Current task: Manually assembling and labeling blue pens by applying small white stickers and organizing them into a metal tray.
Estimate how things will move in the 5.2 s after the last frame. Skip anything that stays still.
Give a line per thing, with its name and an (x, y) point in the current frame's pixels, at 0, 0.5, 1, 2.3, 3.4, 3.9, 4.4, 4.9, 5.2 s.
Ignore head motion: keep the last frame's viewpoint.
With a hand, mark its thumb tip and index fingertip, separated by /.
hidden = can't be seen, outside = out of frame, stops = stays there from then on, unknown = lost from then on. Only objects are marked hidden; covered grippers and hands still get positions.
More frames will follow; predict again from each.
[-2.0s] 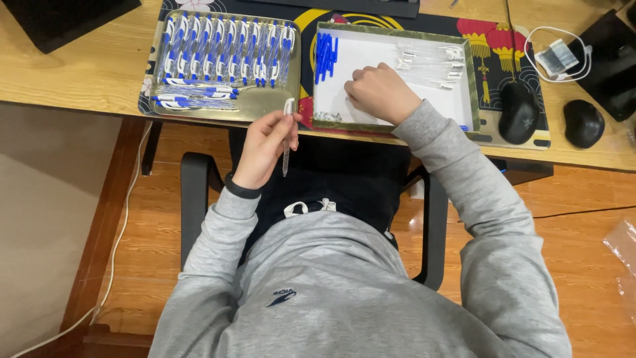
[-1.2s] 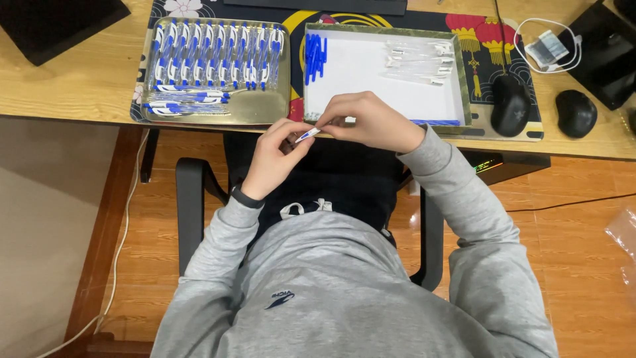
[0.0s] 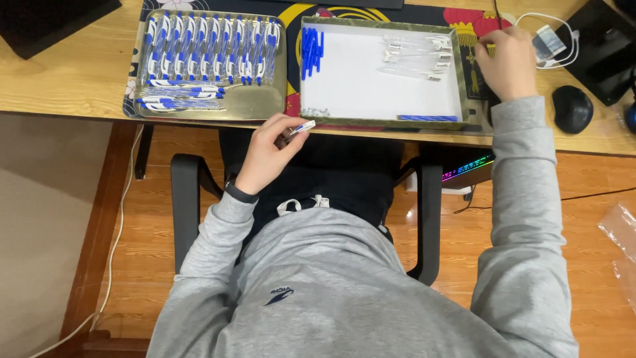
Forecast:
clear pen barrel with white clip: (296, 131) (297, 131) (299, 132) (297, 133) (300, 145) (317, 151) (319, 153) (308, 141) (285, 126)
thin blue ink refill: hidden hidden hidden (427, 119) (389, 117) (373, 124) (367, 125) (339, 125) hidden
left hand: (305, 134)/(308, 123) (305, 134)/(308, 124) (308, 134)/(311, 125) (306, 136)/(309, 126) (313, 144)/(321, 133) (334, 149)/(339, 139) (335, 150)/(342, 140) (322, 142)/(324, 123) (299, 125)/(298, 113)
right hand: (480, 44)/(482, 40) (494, 61)/(498, 61) (539, 40)/(533, 59) (422, 120)/(422, 118) (383, 122)/(378, 122) (370, 127)/(403, 91) (361, 127)/(401, 98) (372, 116)/(398, 87) (433, 53)/(427, 50)

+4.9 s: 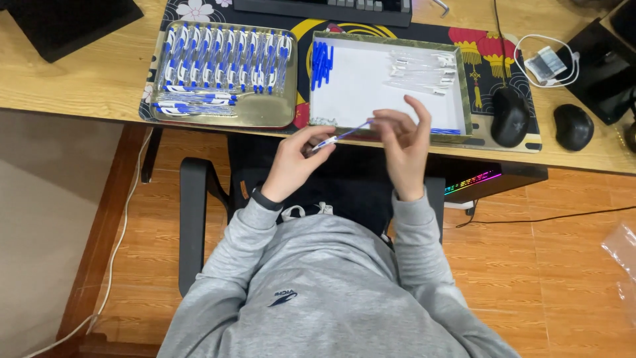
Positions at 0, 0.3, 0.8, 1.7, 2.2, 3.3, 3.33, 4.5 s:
clear pen barrel with white clip: (319, 147) (297, 131) (301, 132) (303, 136) (308, 138) (327, 156) stops
blue pen plunger: hidden hidden hidden hidden (357, 97) (353, 146) (353, 146) (345, 153)
left hand: (332, 148)/(335, 130) (310, 131)/(311, 120) (314, 131)/(316, 122) (318, 135)/(319, 126) (318, 135)/(324, 123) (346, 151)/(350, 144) (346, 152)/(350, 144) (348, 159)/(348, 142)
right hand: (382, 124)/(408, 97) (441, 66)/(435, 64) (336, 80)/(331, 65) (341, 72)/(344, 72) (364, 93)/(365, 86) (359, 143)/(358, 137) (360, 143)/(358, 137) (346, 155)/(348, 149)

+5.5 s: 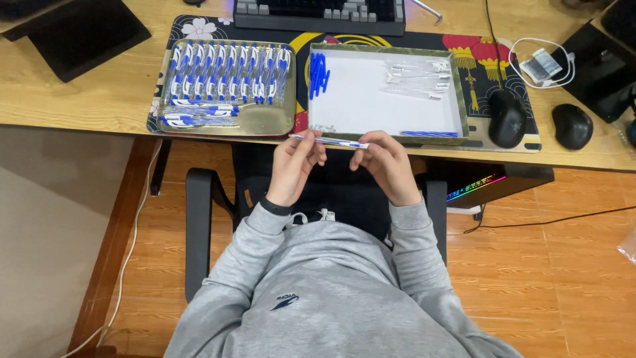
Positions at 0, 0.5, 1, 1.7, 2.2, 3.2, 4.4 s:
clear pen barrel with white clip: (329, 141) (335, 151) (325, 150) (315, 151) (318, 153) (319, 153) (335, 137)
left hand: (312, 135)/(322, 133) (327, 146)/(338, 142) (335, 152)/(341, 146) (333, 147)/(343, 143) (334, 150)/(345, 145) (336, 153)/(349, 146) (335, 152)/(345, 162)
right hand: (371, 144)/(361, 140) (375, 158)/(361, 149) (363, 159)/(350, 150) (352, 154)/(340, 144) (363, 150)/(342, 148) (368, 148)/(348, 150) (380, 142)/(365, 144)

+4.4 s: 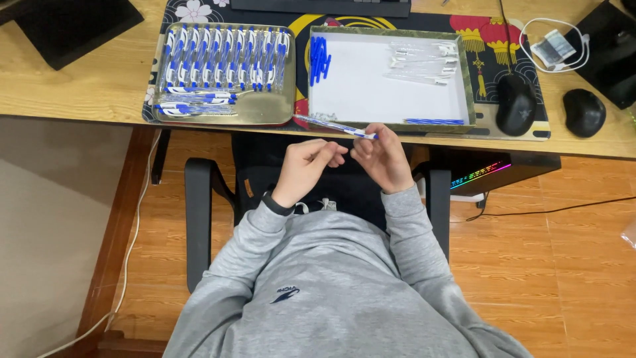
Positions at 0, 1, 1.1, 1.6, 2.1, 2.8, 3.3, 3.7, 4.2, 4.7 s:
clear pen barrel with white clip: (336, 126) (307, 124) (286, 108) (197, 47) (173, 34) (173, 41) (173, 48) stops
clear pen barrel with white clip: (420, 80) (420, 80) (420, 80) (420, 80) (420, 80) (420, 80) (420, 80) (415, 76) (389, 91) (343, 117)
left hand: (335, 141)/(346, 152) (314, 125)/(313, 107) (292, 111)/(293, 93) (206, 50)/(203, 40) (178, 36)/(169, 27) (185, 30)/(177, 15) (272, 87)/(275, 74) (275, 102)/(280, 91) (305, 118)/(310, 101) (317, 134)/(317, 118)
right hand: (382, 131)/(367, 132) (383, 136)/(361, 125) (372, 136)/(357, 130) (353, 137)/(343, 137) (349, 139)/(342, 137) (407, 110)/(399, 108) (424, 90)/(427, 85) (425, 85)/(426, 77) (377, 108)/(375, 95) (363, 117)/(350, 103)

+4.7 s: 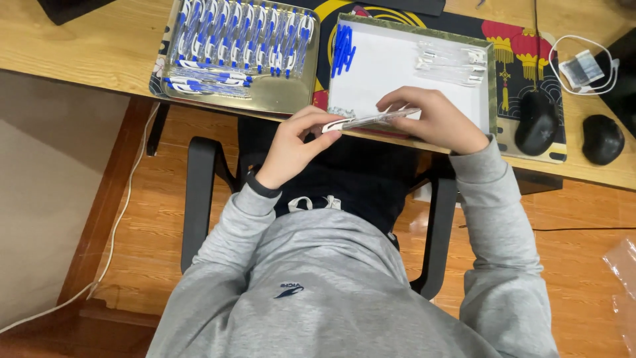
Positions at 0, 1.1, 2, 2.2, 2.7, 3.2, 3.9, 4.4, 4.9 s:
clear pen barrel with white clip: (370, 119) (319, 119) (316, 109) (319, 109) (313, 104) (319, 111) (324, 116) (325, 120) (351, 145)
tiny metal spring: hidden hidden hidden hidden hidden hidden hidden (367, 97) (374, 141)
left hand: (340, 134)/(343, 117) (326, 120)/(332, 114) (315, 109)/(322, 100) (320, 110)/(325, 99) (312, 106)/(318, 96) (319, 113)/(324, 102) (324, 118)/(331, 107) (329, 123)/(333, 110) (352, 150)/(364, 130)
right hand: (389, 121)/(377, 104) (358, 115)/(356, 110) (533, 109)/(551, 95) (530, 111)/(549, 98) (530, 104)/(559, 91) (390, 96)/(383, 91) (340, 104)/(340, 100) (368, 95)/(365, 89) (382, 144)/(377, 135)

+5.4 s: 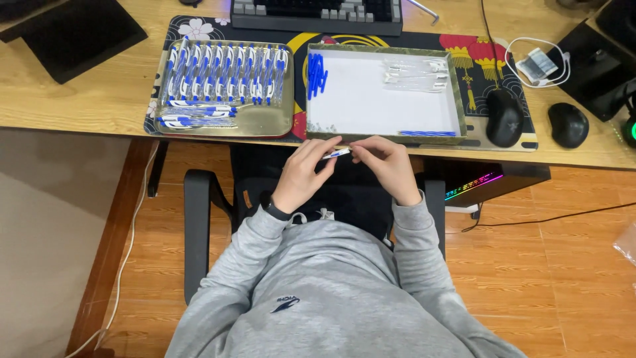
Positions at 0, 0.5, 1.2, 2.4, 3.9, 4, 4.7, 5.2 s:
clear pen barrel with white clip: (331, 155) (331, 156) (331, 153) (329, 142) (327, 140) (327, 140) (330, 141) (322, 139)
thin blue ink refill: hidden hidden hidden (428, 134) (422, 100) (420, 101) (393, 102) (377, 111)
left hand: (334, 158)/(342, 139) (334, 159)/(342, 139) (335, 157)/(332, 142) (326, 149)/(325, 137) (324, 147)/(328, 138) (324, 148)/(328, 138) (328, 148)/(331, 140) (322, 145)/(325, 136)
right hand: (357, 149)/(351, 146) (354, 150)/(350, 144) (351, 153)/(347, 152) (423, 135)/(422, 131) (418, 102)/(408, 89) (413, 103)/(408, 88) (382, 111)/(374, 104) (366, 116)/(363, 110)

